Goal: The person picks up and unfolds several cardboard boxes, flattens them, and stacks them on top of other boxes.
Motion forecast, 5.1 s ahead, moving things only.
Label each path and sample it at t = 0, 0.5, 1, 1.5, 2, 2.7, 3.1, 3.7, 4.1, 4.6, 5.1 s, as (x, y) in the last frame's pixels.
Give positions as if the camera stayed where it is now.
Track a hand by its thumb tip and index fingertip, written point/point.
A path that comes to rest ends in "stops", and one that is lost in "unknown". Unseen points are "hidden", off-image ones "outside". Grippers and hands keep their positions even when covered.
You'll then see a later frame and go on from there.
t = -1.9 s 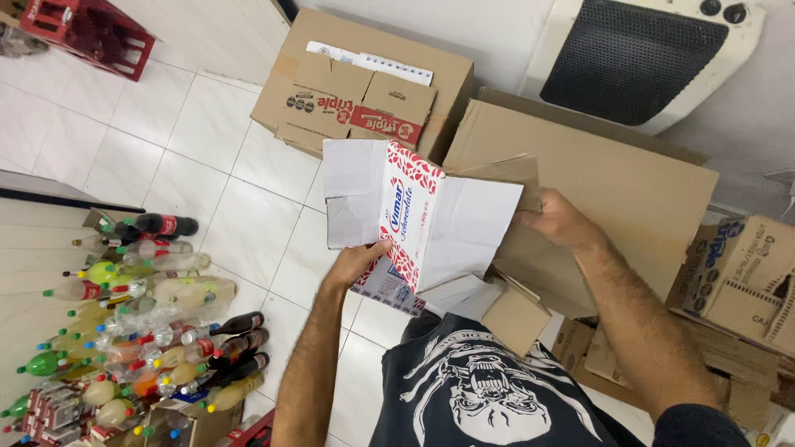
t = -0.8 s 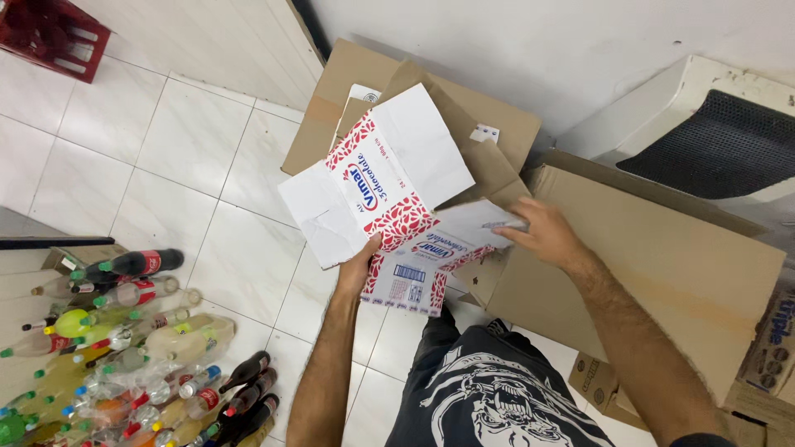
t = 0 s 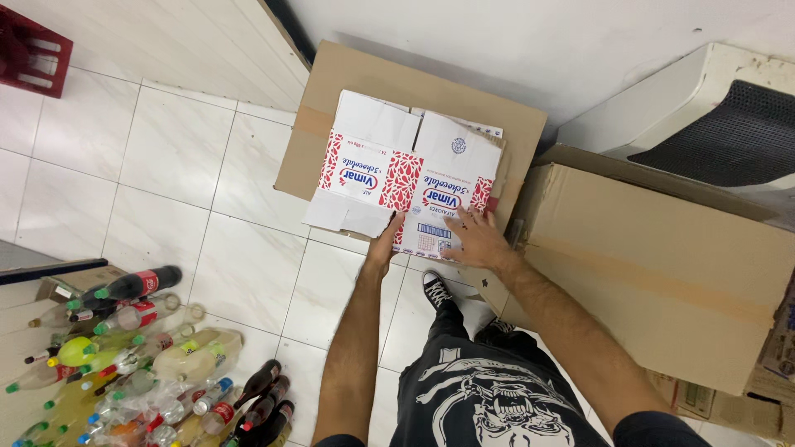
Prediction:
brown cardboard box with green print: (702, 404) (702, 404) (702, 404) (702, 404) (702, 404) (702, 404) (776, 401) (790, 414) outside outside outside
left hand: (409, 208)/(405, 224) (381, 234)/(371, 237) (456, 242)/(455, 260) (642, 350)/(626, 350) outside outside/(745, 414) (742, 425)/(736, 390) (767, 437)/(761, 432) outside outside outside
right hand: (439, 252)/(445, 222) (440, 245)/(445, 216) (473, 237)/(476, 205) (661, 363)/(669, 336) outside outside outside outside outside outside outside

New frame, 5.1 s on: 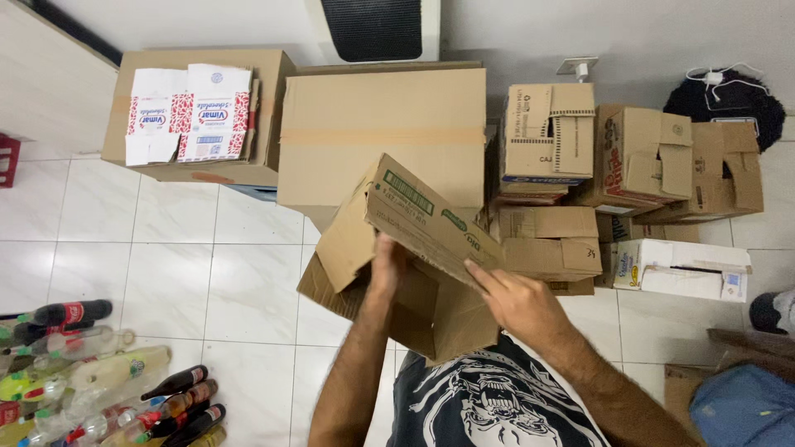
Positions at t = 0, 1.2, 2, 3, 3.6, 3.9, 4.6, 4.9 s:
brown cardboard box with green print: (404, 258) (273, 215) (244, 161) (208, 130) (205, 120) stops
left hand: (386, 220)/(398, 200) (238, 221)/(251, 229) (199, 189)/(196, 188) (184, 168)/(185, 177) (225, 148)/(227, 147) (283, 151)/(287, 150) (467, 265)/(469, 255) (507, 273)/(505, 264)
right hand: (482, 288)/(475, 274) (309, 200)/(296, 195) (242, 85)/(273, 92) (209, 152)/(217, 138) (227, 140)/(233, 125) (288, 149)/(300, 132) (479, 265)/(495, 250) (517, 266)/(531, 256)

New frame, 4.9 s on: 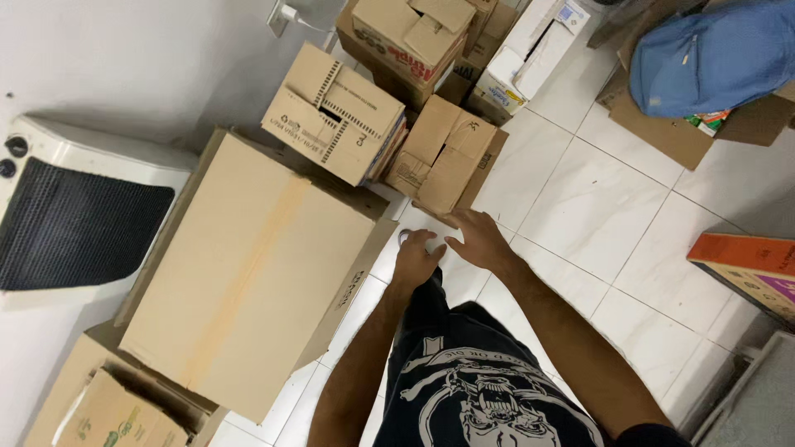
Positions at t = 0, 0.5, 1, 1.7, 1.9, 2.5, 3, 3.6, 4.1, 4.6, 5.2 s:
Trio Pepas cardboard box with orange cookie print: (445, 154) (445, 154) (435, 153) (454, 162) (468, 174) (453, 284) (381, 425) outside outside outside outside
left hand: (445, 244)/(435, 235) (455, 192)/(439, 187) (453, 179)/(427, 168) (481, 194)/(474, 190) (502, 209)/(501, 211) (510, 364)/(441, 345) outside outside outside outside outside
right hand: (444, 238)/(441, 216) (457, 192)/(455, 176) (496, 193)/(490, 183) (501, 153)/(492, 133) (489, 151)/(476, 130) (495, 201)/(499, 191) (492, 430)/(487, 437) outside outside outside (94, 433)/(92, 393)

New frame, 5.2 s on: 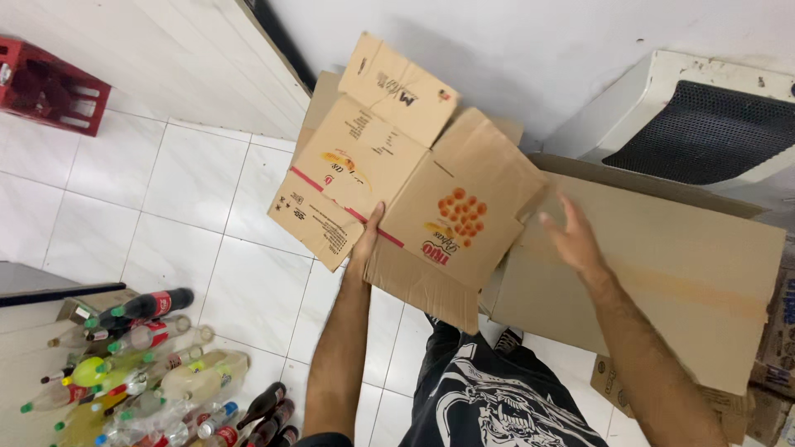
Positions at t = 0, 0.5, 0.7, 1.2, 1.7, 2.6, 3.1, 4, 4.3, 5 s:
Trio Pepas cardboard box with orange cookie print: (407, 186) (413, 201) (413, 183) (399, 171) (369, 147) stops
cardboard box with blue Triple label: (780, 323) (780, 323) (780, 323) (780, 323) (780, 323) (780, 323) outside outside outside outside
left hand: (387, 201)/(369, 197) (376, 242)/(375, 237) (376, 224)/(374, 218) (415, 234)/(407, 221) (568, 305)/(566, 293) outside outside/(766, 288) outside outside outside
right hand: (543, 213)/(560, 192) (491, 245)/(511, 217) (486, 225)/(503, 200) (471, 235)/(477, 205) (599, 304)/(612, 277) outside outside outside outside outside

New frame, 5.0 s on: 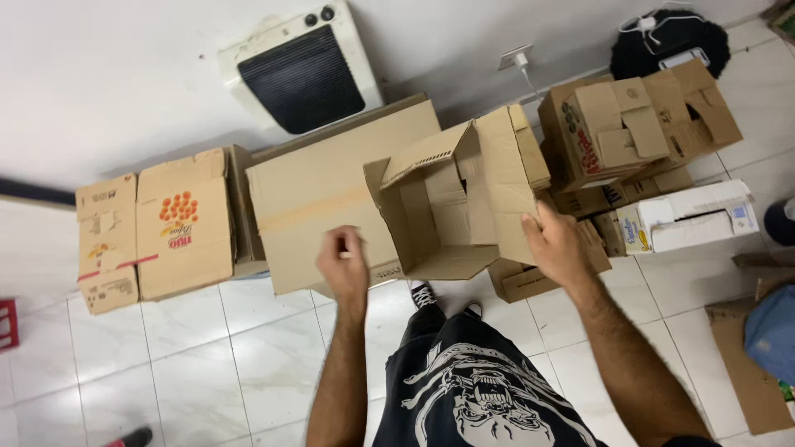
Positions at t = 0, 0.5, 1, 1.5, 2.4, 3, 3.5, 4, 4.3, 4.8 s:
cardboard box with blue Triple label: (453, 199) (331, 247) (295, 238) (300, 217) (217, 247) (170, 258) (135, 230) (171, 236) (166, 227) (170, 227)
left hand: (351, 228)/(355, 226) (295, 211)/(328, 209) (257, 264)/(285, 256) (265, 254)/(273, 240) (184, 266)/(206, 264) (91, 268)/(126, 261) (52, 253)/(95, 248) (188, 286)/(190, 296) (211, 283)/(214, 291) (238, 255)/(244, 262)
right hand: (529, 220)/(527, 231) (366, 324)/(352, 297) (352, 200)/(344, 176) (348, 183)/(343, 183) (312, 257)/(313, 230) (212, 208)/(234, 200) (150, 180)/(179, 169) (193, 201)/(187, 176) (168, 249)/(163, 238) (206, 243)/(209, 229)

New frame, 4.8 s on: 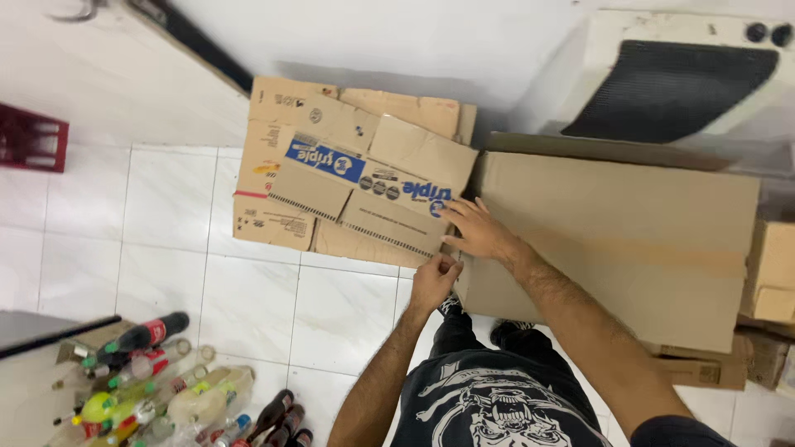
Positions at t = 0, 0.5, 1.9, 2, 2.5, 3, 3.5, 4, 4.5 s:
small yellowish cardboard box marked Nº16: (773, 273) (773, 273) outside outside outside (682, 272) (589, 262) (554, 274) (540, 284)
left hand: (463, 263)/(455, 266) (645, 291)/(633, 287) outside/(785, 261) outside outside/(784, 232) (617, 251)/(610, 230) (685, 278)/(631, 233) (538, 265)/(549, 259) (528, 330)/(502, 292)
right hand: (441, 237)/(438, 215) (659, 265)/(660, 239) outside outside outside outside (665, 330)/(656, 353) (672, 304)/(691, 258) (647, 263)/(623, 256)

